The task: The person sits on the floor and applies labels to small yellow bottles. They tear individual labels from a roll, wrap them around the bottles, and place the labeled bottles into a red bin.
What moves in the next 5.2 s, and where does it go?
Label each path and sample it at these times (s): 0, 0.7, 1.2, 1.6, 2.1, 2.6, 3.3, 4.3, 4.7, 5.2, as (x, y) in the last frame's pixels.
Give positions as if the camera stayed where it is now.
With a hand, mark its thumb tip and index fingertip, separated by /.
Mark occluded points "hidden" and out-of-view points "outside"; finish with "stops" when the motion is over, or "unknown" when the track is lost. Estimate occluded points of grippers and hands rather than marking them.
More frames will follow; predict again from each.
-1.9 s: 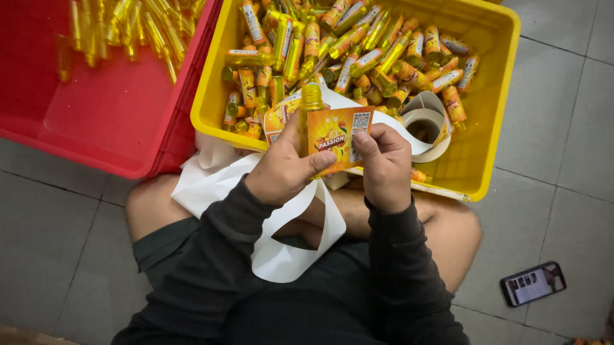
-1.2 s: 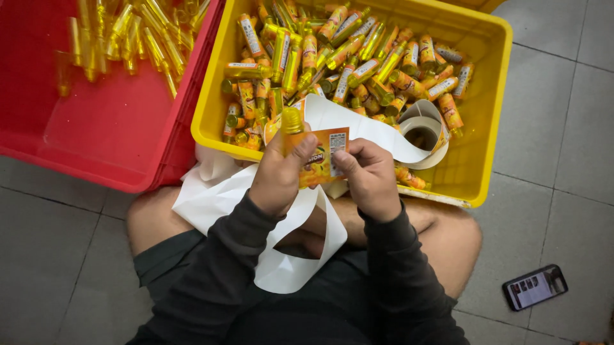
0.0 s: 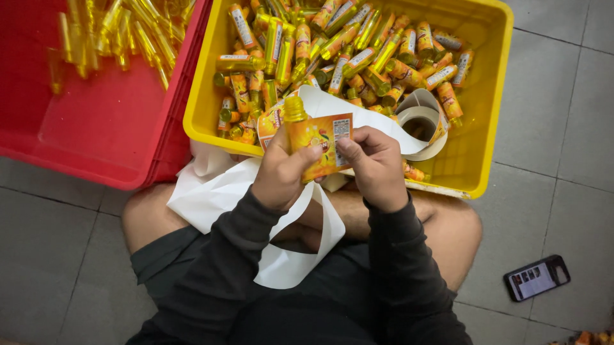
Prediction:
small yellow bottle: (300, 136) (303, 127) (302, 134) (307, 137) (298, 150) (311, 139) (317, 138) (323, 141) (328, 141) (326, 133)
orange Passion label: (321, 146) (321, 135) (321, 145) (323, 145) (313, 157) (323, 147) (330, 136) (333, 141) (337, 141) (334, 134)
left hand: (318, 147)/(317, 125) (309, 150)/(310, 116) (309, 133)/(322, 132) (327, 178)/(321, 142) (291, 127)/(321, 131) (318, 154)/(311, 122) (317, 148)/(307, 121) (313, 150)/(311, 118) (329, 153)/(309, 123) (329, 148)/(307, 121)
right hand: (340, 141)/(343, 150) (342, 129)/(342, 138) (337, 144)/(340, 151) (341, 144)/(343, 152) (327, 155)/(328, 165) (343, 147)/(341, 153) (329, 153)/(338, 130) (356, 151)/(361, 110) (345, 154)/(366, 113) (342, 144)/(364, 104)

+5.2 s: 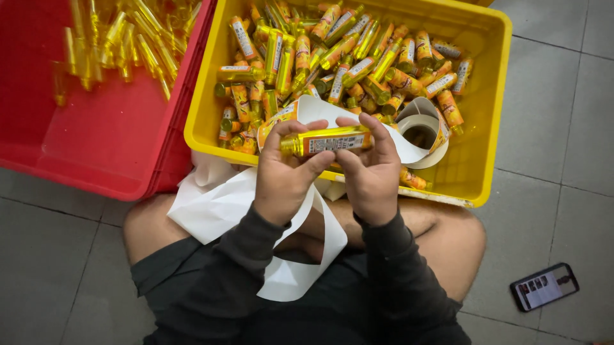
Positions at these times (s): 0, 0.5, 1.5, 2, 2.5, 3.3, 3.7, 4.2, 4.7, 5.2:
small yellow bottle: (326, 142) (324, 140) (318, 141) (310, 135) (331, 68) (327, 108) stops
orange Passion label: (335, 143) (330, 139) (322, 146) (313, 141) hidden hidden hidden hidden hidden hidden
orange Passion label: hidden hidden hidden hidden hidden (344, 171) (331, 169) (305, 179) (353, 147) (87, 131)
label roll with white backing strip: (417, 136) (417, 136) (417, 136) (417, 136) (439, 134) (430, 148) (429, 146) (435, 142) (444, 126) (455, 146)
left hand: (330, 157)/(308, 131) (321, 155)/(302, 131) (303, 140)/(299, 128) (291, 132)/(288, 122) (303, 144)/(285, 111) (335, 207)/(327, 164) (321, 199)/(322, 184) (307, 221)/(317, 208) (256, 220)/(274, 200) (103, 165)/(91, 136)
right hand: (342, 153)/(364, 113) (345, 150)/(361, 112) (345, 143)/(348, 117) (344, 136)/(343, 123) (366, 107)/(397, 64) (343, 174)/(367, 140) (321, 197)/(329, 181) (307, 201)/(304, 190) (381, 130)/(377, 144) (114, 179)/(87, 138)

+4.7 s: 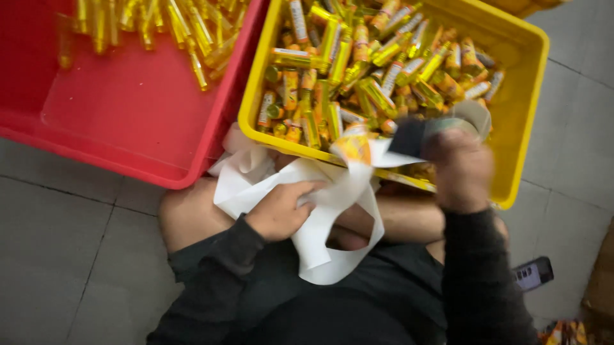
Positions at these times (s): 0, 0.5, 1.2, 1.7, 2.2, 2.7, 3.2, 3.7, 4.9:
small yellow bottle: hidden hidden (204, 71) (217, 76) (377, 116) (361, 109) (367, 112) (367, 107) (365, 107)
orange Passion label: (414, 139) (166, 96) (169, 22) (326, 63) (424, 126) (402, 117) (392, 123) (391, 119) (383, 121)
label roll with white backing strip: (465, 125) (467, 141) stops
left hand: (312, 205)/(327, 185) (186, 138)/(168, 102) (211, 81)/(186, 73) (211, 79)/(211, 50) (373, 124)/(377, 109) (371, 113)/(370, 99) (367, 113)/(366, 96) (362, 111)/(368, 94) (359, 111)/(366, 94)
right hand: (446, 126)/(444, 139) (188, 154)/(170, 105) (177, 9)/(188, 26) (336, 74)/(332, 67) (429, 128)/(434, 124) (407, 117)/(411, 113) (398, 121)/(401, 118) (390, 113)/(394, 113) (382, 117)/(389, 113)

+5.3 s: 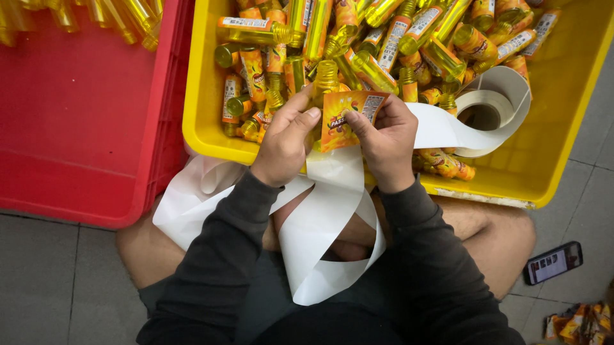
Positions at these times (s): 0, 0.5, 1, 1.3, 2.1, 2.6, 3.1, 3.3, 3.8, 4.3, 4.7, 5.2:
small yellow bottle: (323, 102) (325, 102) (322, 106) (317, 109) (314, 104) (334, 160) (362, 214) (371, 215) (400, 249) (402, 247) (413, 250) (418, 262)
orange Passion label: (351, 120) (350, 120) (345, 117) (339, 120) (335, 112) (356, 170) (392, 227) (399, 227) (421, 252) (422, 254) (427, 253) (429, 259)
left hand: (306, 114)/(318, 85) (314, 120)/(330, 83) (338, 123)/(336, 80) (318, 111)/(332, 80) (336, 136)/(324, 86) (338, 169)/(347, 141) (366, 217)/(386, 194) (389, 237)/(388, 200) (424, 280)/(422, 234) (423, 281)/(426, 225) (431, 306)/(435, 214) (435, 309)/(435, 205)
right hand: (347, 113)/(359, 104) (345, 114)/(356, 106) (347, 113)/(357, 105) (347, 116)/(357, 105) (340, 120)/(351, 96) (362, 170)/(371, 142) (395, 249)/(419, 191) (404, 254)/(427, 198) (432, 273)/(448, 212) (459, 267)/(458, 216) (454, 245)/(452, 210) (459, 246)/(455, 209)

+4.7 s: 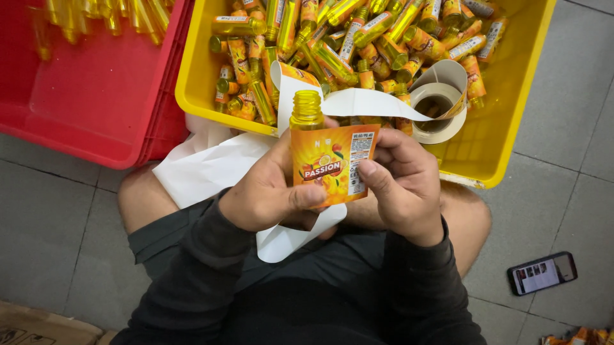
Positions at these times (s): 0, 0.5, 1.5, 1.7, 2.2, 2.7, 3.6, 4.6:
small yellow bottle: (309, 147) (306, 147) (287, 142) (295, 139) (294, 133) (293, 141) (285, 143) (316, 132)
orange Passion label: (333, 165) (331, 166) (314, 166) (318, 161) (319, 152) (311, 163) (298, 165) (325, 144)
left hand: (321, 194)/(333, 125) (304, 169)/(332, 116) (284, 142)/(312, 144) (272, 147)/(318, 127) (305, 160)/(310, 117) (305, 152)/(312, 131) (305, 163)/(313, 145) (320, 165)/(319, 114)
right hand: (364, 169)/(362, 138) (368, 168)/(363, 136) (375, 151)/(355, 129) (362, 157)/(355, 129) (374, 155)/(358, 128) (367, 157)/(349, 133) (342, 180)/(333, 136) (328, 172)/(339, 123)

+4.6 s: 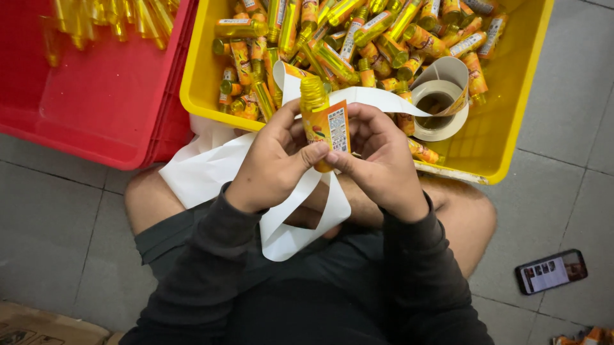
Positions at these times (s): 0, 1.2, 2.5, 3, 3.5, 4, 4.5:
small yellow bottle: (319, 125) (318, 129) (305, 136) (301, 127) outside stops
orange Passion label: (327, 132) (331, 132) (322, 144) (312, 132) hidden hidden hidden
label roll with white backing strip: (436, 107) (436, 107) (436, 107) (436, 107) (441, 113) (452, 119) (441, 152)
left hand: (322, 151)/(321, 104) (339, 152)/(316, 115) (298, 129)/(312, 122) (276, 120)/(290, 106) (296, 120)/(272, 88) (125, 110)/(115, 94) outside/(333, 329)
right hand: (330, 159)/(340, 112) (343, 142)/(362, 116) (359, 131)/(350, 114) (337, 136)/(339, 119) (360, 127)/(360, 96) (406, 157)/(394, 158) (475, 332)/(472, 333)

